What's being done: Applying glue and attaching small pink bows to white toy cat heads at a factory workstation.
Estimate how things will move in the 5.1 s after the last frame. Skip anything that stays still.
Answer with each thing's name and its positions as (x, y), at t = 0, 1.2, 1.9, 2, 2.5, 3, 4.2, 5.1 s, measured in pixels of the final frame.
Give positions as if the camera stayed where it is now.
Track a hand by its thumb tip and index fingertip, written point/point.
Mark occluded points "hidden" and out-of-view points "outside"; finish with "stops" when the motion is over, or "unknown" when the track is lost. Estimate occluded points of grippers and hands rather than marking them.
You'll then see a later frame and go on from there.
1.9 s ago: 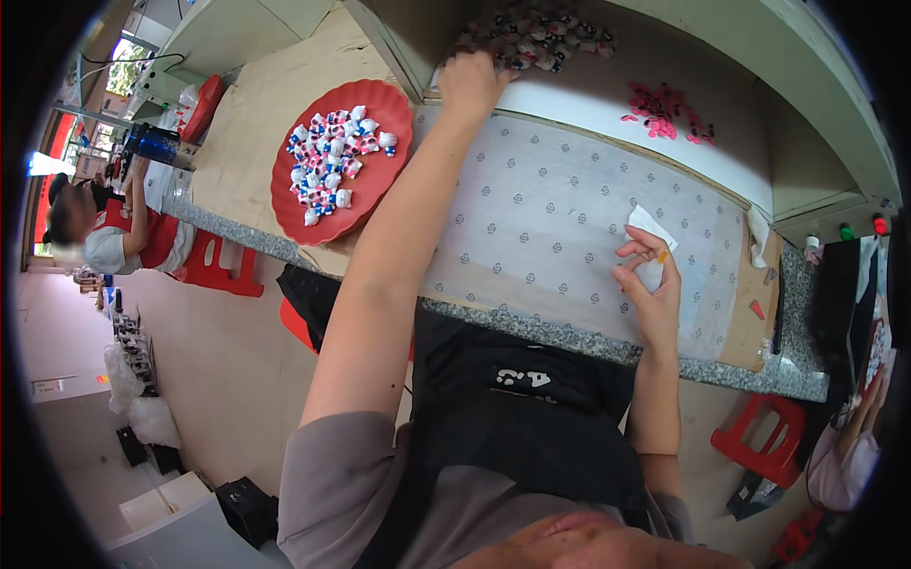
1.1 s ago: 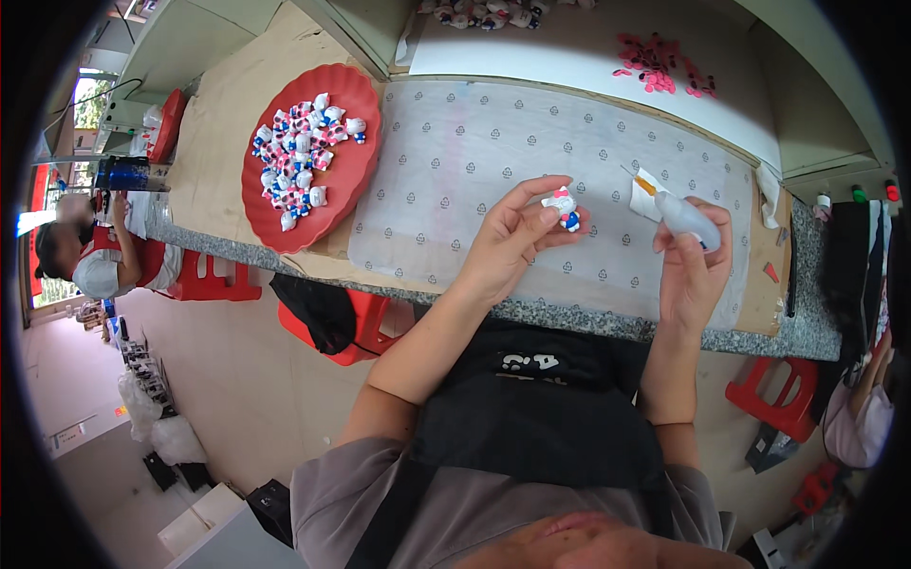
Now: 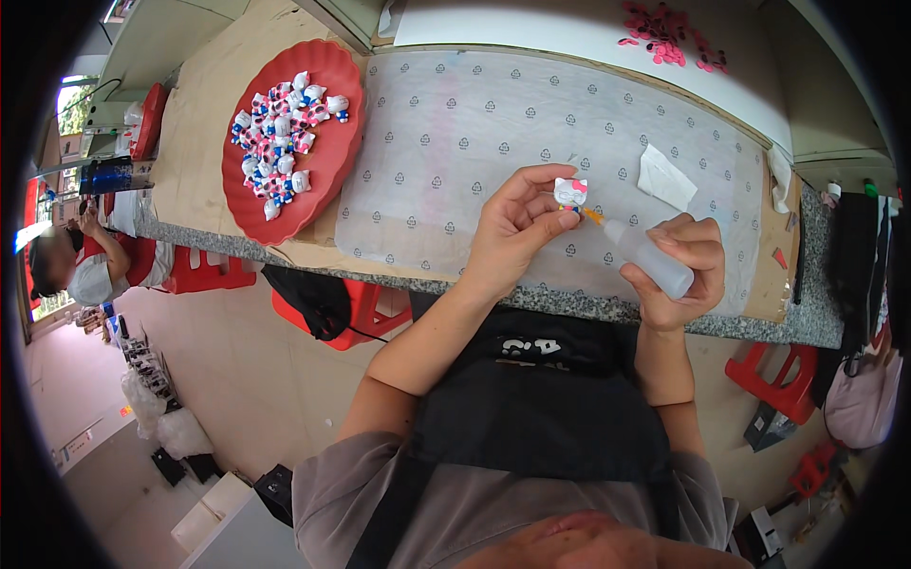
translucent glue bottle with orange nozzle: (648, 257) hidden (660, 258) (686, 255) (624, 241) (703, 195) (656, 165) (637, 209)
left hand: (575, 218)/(572, 170) (582, 223)/(579, 176) (581, 223)/(580, 175) (579, 222)/(578, 174) (582, 223)/(579, 167) (576, 223)/(574, 168) (587, 227)/(585, 174) (590, 230)/(593, 179)

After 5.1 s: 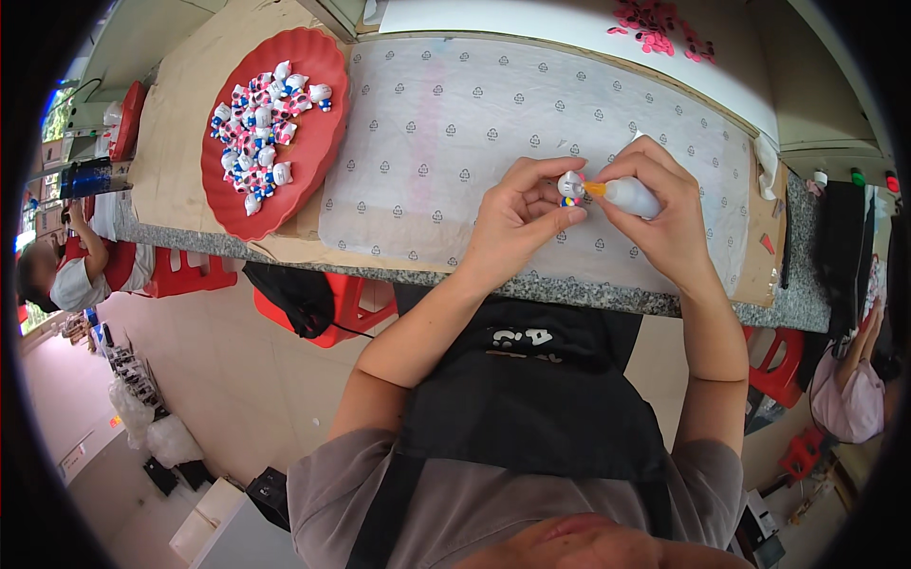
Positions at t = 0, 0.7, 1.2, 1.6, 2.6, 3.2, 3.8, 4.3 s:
translucent glue bottle with orange nozzle: (628, 195) (637, 28) (660, 197) (639, 208) (627, 215) (658, 199) (678, 186) (668, 193)
small pink plastic bow: hidden hidden (602, 203) (577, 200) hidden (622, 177) (630, 184) (630, 184)
folded white tissue: hidden (650, 160) (650, 160) (650, 160) (650, 160) (650, 160) (645, 157) (666, 149)
left hand: (579, 218)/(582, 166) (568, 201)/(562, 149) (571, 204)/(567, 151) (574, 208)/(570, 154) (593, 224)/(585, 172) (588, 222)/(587, 170) (571, 209)/(566, 156) (568, 207)/(562, 155)
right hand: (605, 197)/(615, 177) (625, 38)/(631, 21) (610, 209)/(622, 198) (591, 206)/(599, 199) (597, 216)/(605, 194) (624, 198)/(635, 180) (667, 178)/(675, 165) (648, 193)/(674, 162)

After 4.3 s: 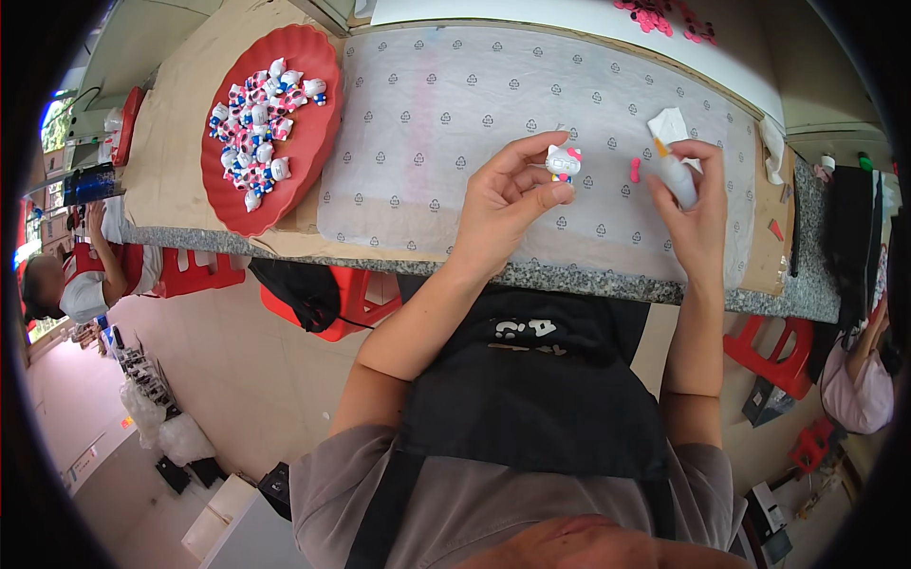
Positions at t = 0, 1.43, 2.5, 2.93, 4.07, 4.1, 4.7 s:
translucent glue bottle with orange nozzle: (673, 176) (637, 226) (639, 193) (601, 196) (631, 208) (631, 207) (644, 228)
white toy cat figurine: (564, 164) (557, 158) (571, 185) (560, 189) (583, 195) (582, 193) (594, 216)
small pink plastic bow: (635, 169) (599, 199) (584, 185) hidden hidden hidden hidden
left hand: (569, 192)/(562, 138) (566, 185)/(556, 135) (573, 201)/(578, 163) (541, 198)/(546, 170) (572, 209)/(585, 177) (572, 208)/(585, 177) (583, 233)/(594, 208)
right hand: (652, 176)/(678, 145) (596, 217)/(597, 195) (592, 197)/(605, 186) (560, 222)/(570, 179) (589, 211)/(588, 185) (589, 210)/(588, 184) (594, 234)/(600, 205)

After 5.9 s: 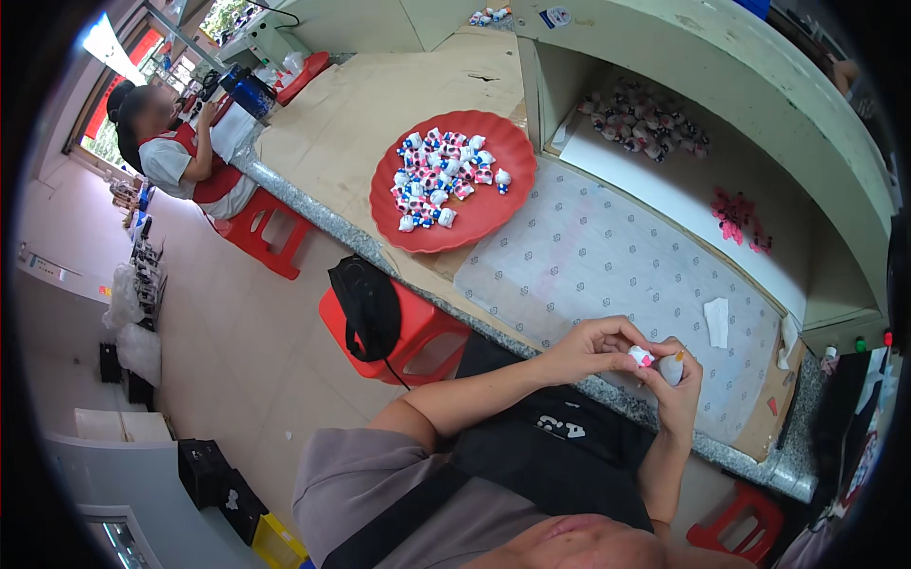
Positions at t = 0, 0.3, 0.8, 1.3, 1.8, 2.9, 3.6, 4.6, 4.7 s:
translucent glue bottle with orange nozzle: (672, 367) (668, 368) (671, 373) (659, 364) (658, 356) (708, 370) (694, 354) (714, 362) (713, 363)
white toy cat figurine: (641, 356) (639, 354) (639, 360) (627, 352) (618, 337) (469, 221) stops
white toy cat figurine: hidden hidden hidden hidden hidden hidden (640, 170) (549, 266) (559, 271)
left hand: (632, 365)/(643, 348) (630, 363)/(643, 347) (630, 366)/(645, 350) (619, 359)/(632, 344) (609, 345)/(622, 326) (640, 165)/(650, 156) (642, 184)/(650, 169) (550, 276)/(549, 241) (560, 284)/(564, 254)
right hand: (636, 370)/(646, 351) (634, 369)/(644, 350) (633, 372)/(646, 356) (622, 364)/(633, 348) (626, 354)/(634, 329) (687, 355)/(691, 352) (679, 346)/(683, 342) (693, 349)/(697, 347) (694, 349)/(697, 348)

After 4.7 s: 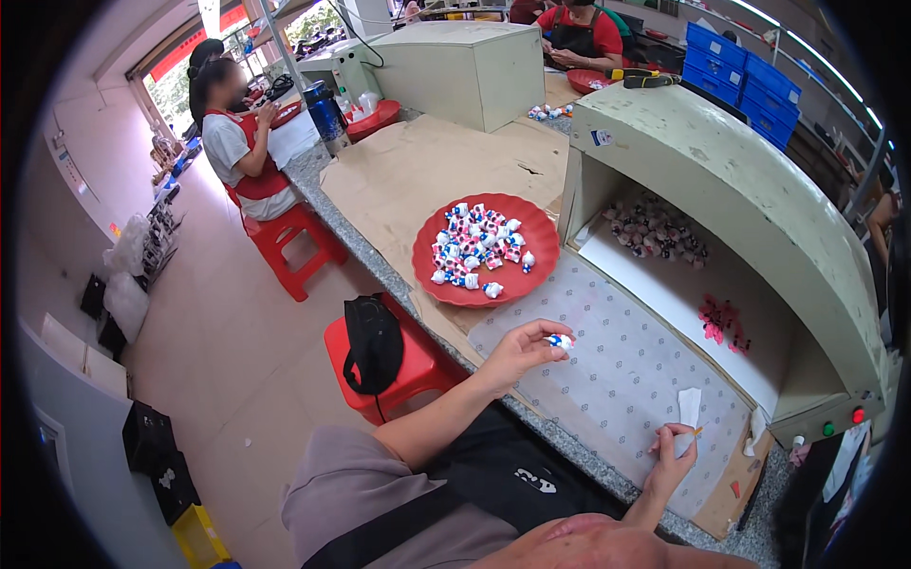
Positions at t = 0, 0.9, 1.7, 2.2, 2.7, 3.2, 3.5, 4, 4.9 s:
translucent glue bottle with orange nozzle: (682, 442) (679, 443) (676, 445) (677, 441) (673, 441) (682, 424) (701, 436) (666, 426) (654, 426)
white toy cat figurine: (561, 341) (572, 354) (627, 375) (626, 370) (626, 371) (624, 362) (623, 379) stops
left hand: (560, 352)/(567, 329) (568, 366)/(578, 341) (621, 388)/(633, 363) (619, 381)/(631, 359) (616, 378)/(629, 356) (617, 372)/(628, 350) (617, 389)/(628, 366) stops
right hand: (665, 429)/(668, 428) (663, 428)/(666, 428) (659, 432)/(662, 431) (661, 427)/(663, 426) (657, 428)/(659, 427) (672, 428)/(689, 413) (691, 434)/(709, 428) (644, 425)/(679, 421) (627, 426)/(664, 419)

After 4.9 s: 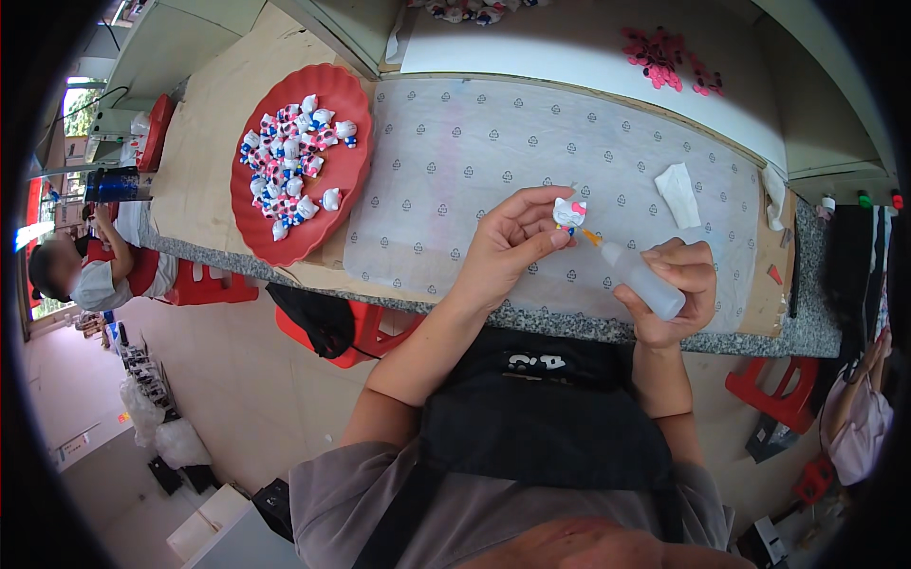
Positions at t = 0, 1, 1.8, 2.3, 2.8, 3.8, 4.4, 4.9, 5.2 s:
translucent glue bottle with orange nozzle: (643, 280) (639, 283) (641, 285) (723, 182) (679, 102) (639, 236) (620, 242) stops
white toy cat figurine: (569, 215) (571, 217) (567, 215) (564, 213) (569, 205) (572, 216) (572, 233) stops
small pink plastic bow: hidden hidden hidden hidden (657, 74) (573, 230) (582, 236) hidden hidden
right hand: (603, 289)/(655, 267) (600, 289)/(651, 274) (600, 290)/(651, 272) (699, 190)/(716, 160) (660, 101)/(670, 85) (591, 238)/(597, 231) (573, 252)/(583, 222) (581, 253)/(588, 230) (583, 255)/(588, 228)

